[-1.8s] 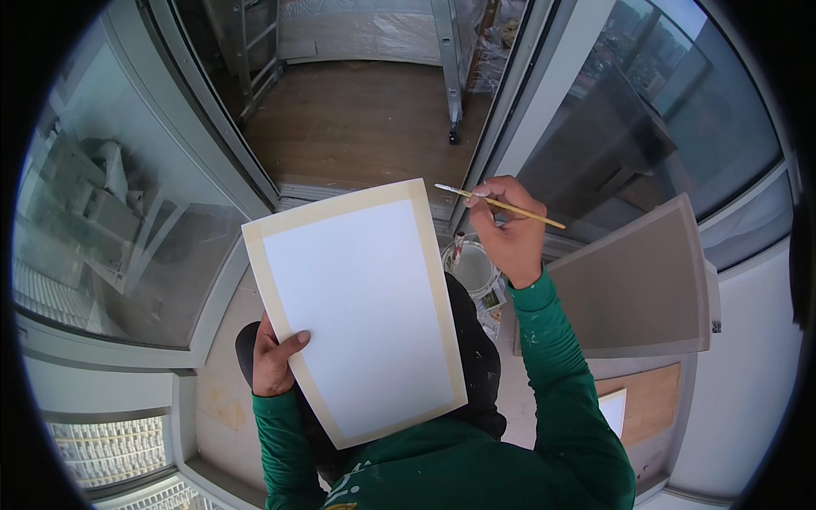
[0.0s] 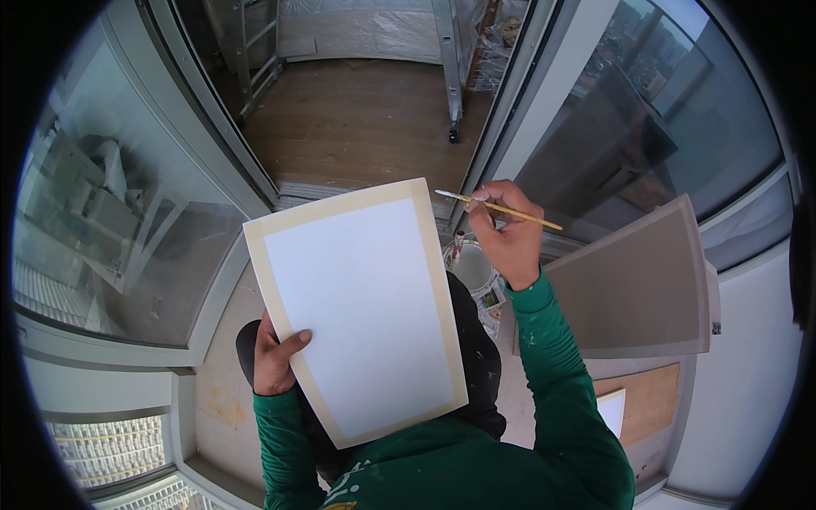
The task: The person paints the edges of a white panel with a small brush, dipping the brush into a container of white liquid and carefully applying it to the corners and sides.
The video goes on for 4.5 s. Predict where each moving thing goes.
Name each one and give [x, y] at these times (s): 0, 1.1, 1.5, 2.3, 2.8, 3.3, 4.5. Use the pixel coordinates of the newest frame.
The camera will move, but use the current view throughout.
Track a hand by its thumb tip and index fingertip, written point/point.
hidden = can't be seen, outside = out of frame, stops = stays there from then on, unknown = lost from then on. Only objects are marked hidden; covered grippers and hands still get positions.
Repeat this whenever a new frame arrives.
white panel with masking tape border: hidden [358, 311] [350, 316] [362, 339] [350, 378] [397, 428] [429, 429]
small wooden-handled paintbrush: [498, 209] [507, 213] [514, 213] [507, 254] [526, 287] [527, 305] [596, 396]
right hand: [474, 204]/[477, 198] [490, 208]/[490, 198] [490, 220]/[499, 186] [446, 308]/[479, 217] [456, 355]/[508, 240] [458, 374]/[516, 263] [567, 373]/[592, 379]

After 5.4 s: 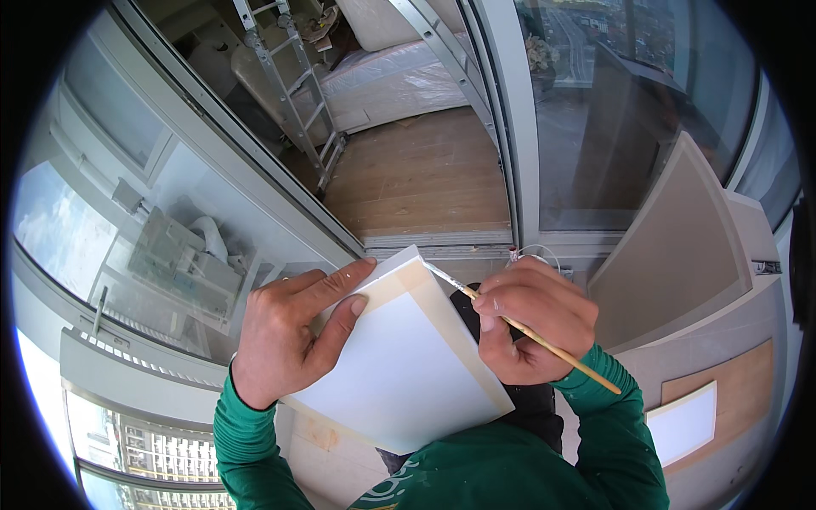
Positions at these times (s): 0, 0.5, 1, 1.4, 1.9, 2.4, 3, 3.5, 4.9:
white panel with masking tape border: [394, 357] [395, 357] [395, 358] [396, 359] [396, 359] [395, 359] [394, 360] [396, 362] [380, 337]
small wooden-handled paintbrush: [522, 328] [519, 327] [517, 328] [519, 335] [536, 341] [524, 331] [535, 350] [526, 331] [545, 269]
left hand: [353, 304]/[365, 265] [355, 304]/[363, 264] [348, 304]/[364, 269] [349, 304]/[364, 269] [352, 306]/[364, 268] [346, 305]/[362, 271] [347, 307]/[361, 272] [351, 308]/[365, 270] [320, 287]/[323, 260]
right hand: [489, 309]/[490, 303] [486, 307]/[488, 302] [485, 309]/[485, 303] [489, 317]/[488, 313] [500, 320]/[498, 313] [483, 304]/[482, 300] [502, 328]/[495, 321] [483, 303]/[481, 299] [538, 274]/[540, 270]

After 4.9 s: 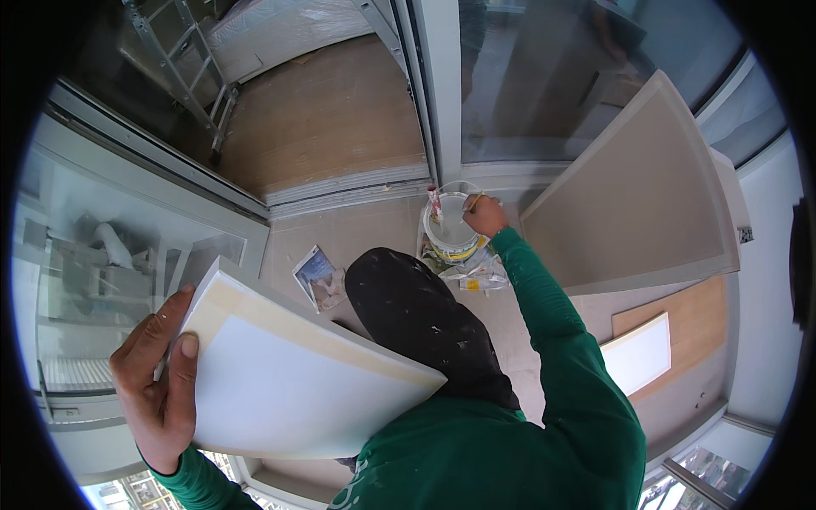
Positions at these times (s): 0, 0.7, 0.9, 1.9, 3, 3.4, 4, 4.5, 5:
white panel with masking tape border: [281, 376] [275, 333] [275, 329] [308, 375] [291, 342] [269, 339] [272, 347] stops
small wooden-handled paintbrush: [473, 205] hidden hidden [480, 236] [521, 230] [490, 223] [418, 263] [403, 258] [396, 257]
left hand: [185, 336]/[181, 291] [187, 304]/[189, 269] [188, 301]/[190, 265] [201, 318]/[204, 272] [212, 284]/[217, 243] stops
right hand: [464, 212]/[467, 207] [451, 230]/[456, 227] [450, 229]/[455, 229] [472, 240]/[471, 237] [519, 229]/[514, 223] [481, 226]/[477, 213] [368, 261]/[362, 246] [352, 256]/[345, 243] [348, 256]/[336, 242]

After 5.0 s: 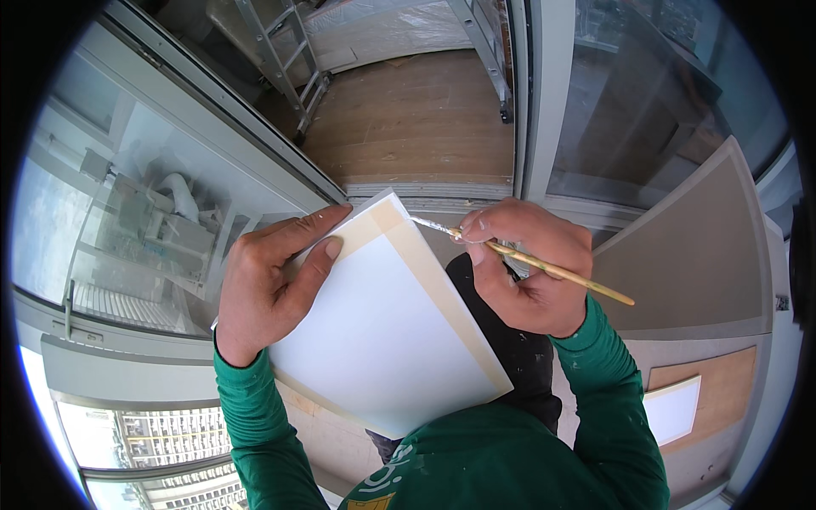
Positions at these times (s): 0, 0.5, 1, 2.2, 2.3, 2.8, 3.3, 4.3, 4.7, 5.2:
small wooden-handled paintbrush: [523, 258] [521, 266] [543, 292] [527, 289] [525, 287] [521, 296] [532, 286] [524, 304] [520, 318] [514, 289]
right hand: [476, 249]/[478, 233] [476, 255]/[477, 243] [499, 280]/[497, 273] [481, 275]/[479, 266] [477, 271]/[475, 262] [482, 282]/[481, 274] [490, 274]/[489, 269] [484, 284]/[482, 277] [488, 298]/[483, 293] [473, 266]/[469, 258]

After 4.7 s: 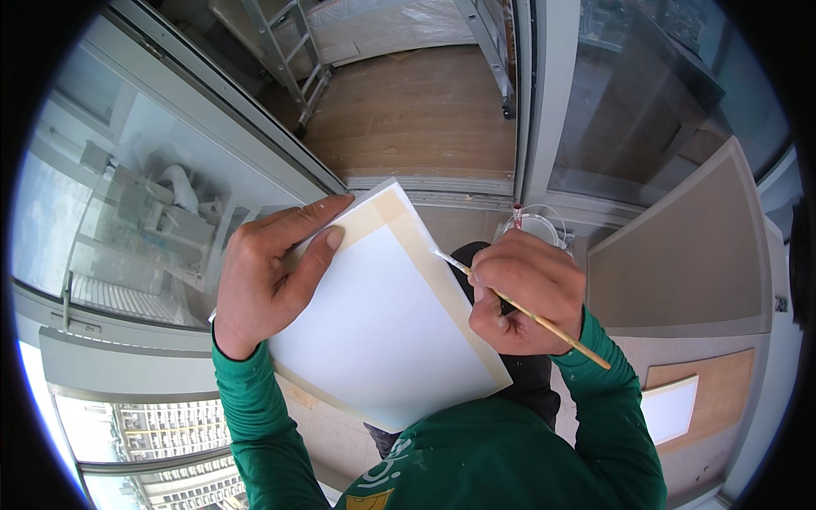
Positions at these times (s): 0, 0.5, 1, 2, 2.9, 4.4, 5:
white panel with masking tape border: [366, 312] [367, 313] [363, 312] [388, 293] [388, 281] [387, 277] [384, 272]
small wooden-handled paintbrush: [523, 309] [518, 279] [560, 259] [529, 245] hidden hidden [537, 243]
left hand: [329, 235]/[341, 204] [330, 238]/[343, 203] [327, 233]/[340, 202] [328, 218]/[339, 190] [331, 210]/[343, 184] [326, 208]/[335, 186] [332, 207]/[343, 182]
right hand: [490, 288]/[486, 283] [477, 255]/[474, 246] [519, 245]/[522, 233] [527, 249]/[532, 241] [520, 254]/[528, 249] [522, 251]/[526, 249] [532, 240]/[532, 237]

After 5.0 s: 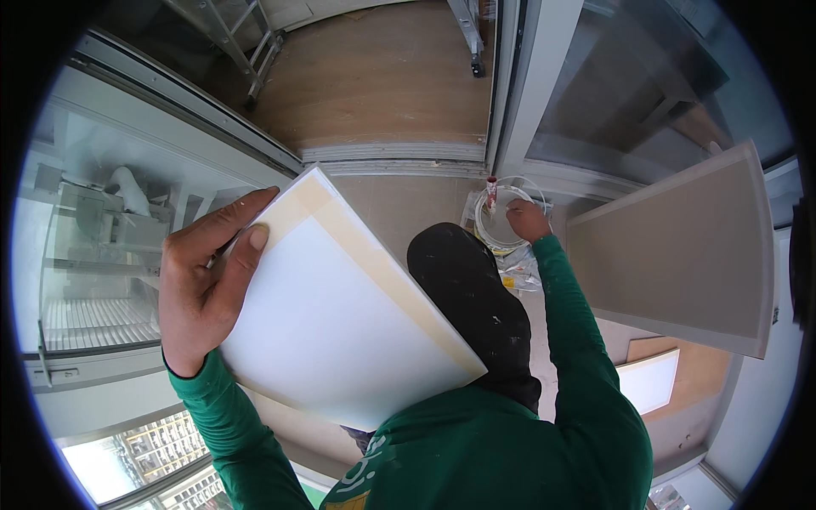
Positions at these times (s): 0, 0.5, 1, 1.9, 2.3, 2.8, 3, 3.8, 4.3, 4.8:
white panel with masking tape border: [333, 306] [332, 337] [331, 360] [311, 362] stops
small wooden-handled paintbrush: [513, 214] [539, 246] [563, 255] [528, 342] [523, 336] [524, 334] [515, 324] [509, 318] [524, 338] [520, 337]
left hand: [256, 232]/[268, 194] [258, 250]/[272, 211] [244, 275]/[260, 232] [248, 267]/[263, 226] [249, 266]/[267, 226] [250, 266]/[267, 223] [250, 264]/[264, 224] [252, 263]/[267, 223] stops
right hand: [508, 211]/[507, 207] [531, 243]/[532, 240] [563, 254]/[562, 247] [505, 326]/[510, 326] [498, 320]/[500, 323] [501, 320]/[497, 324] [485, 308]/[493, 310] [481, 300]/[484, 305] [500, 323]/[496, 327] [496, 321]/[491, 326]

